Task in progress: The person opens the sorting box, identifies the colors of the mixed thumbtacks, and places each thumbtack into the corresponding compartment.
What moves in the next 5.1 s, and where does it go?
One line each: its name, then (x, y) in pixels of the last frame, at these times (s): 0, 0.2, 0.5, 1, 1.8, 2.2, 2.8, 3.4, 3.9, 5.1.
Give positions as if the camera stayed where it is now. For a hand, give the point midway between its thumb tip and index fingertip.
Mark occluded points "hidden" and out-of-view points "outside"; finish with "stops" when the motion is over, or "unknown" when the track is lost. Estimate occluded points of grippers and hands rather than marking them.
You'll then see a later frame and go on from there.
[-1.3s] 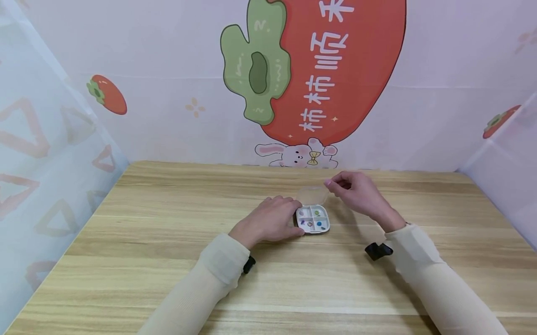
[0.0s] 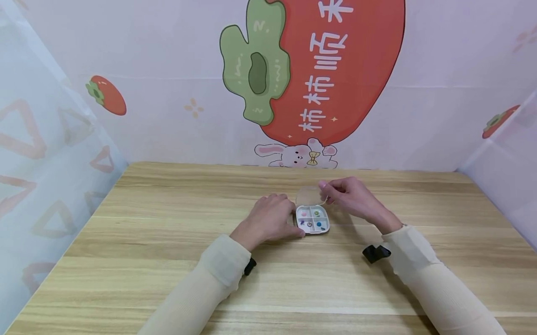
right hand: (317, 193) (317, 194) (317, 193) (317, 197) (311, 210) (310, 216) (308, 221) (308, 222) (309, 223) (306, 217)

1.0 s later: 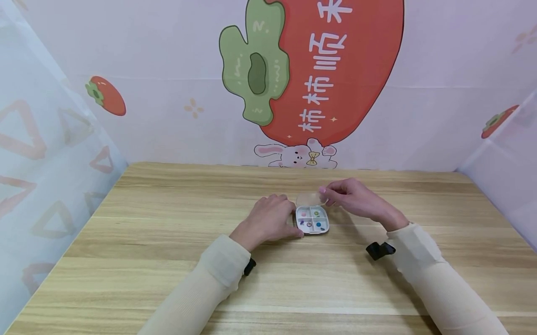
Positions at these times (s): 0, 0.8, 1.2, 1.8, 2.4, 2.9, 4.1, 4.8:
right hand: (317, 197) (311, 210) (310, 216) (307, 221) (308, 222) (309, 223) (306, 217) (306, 218)

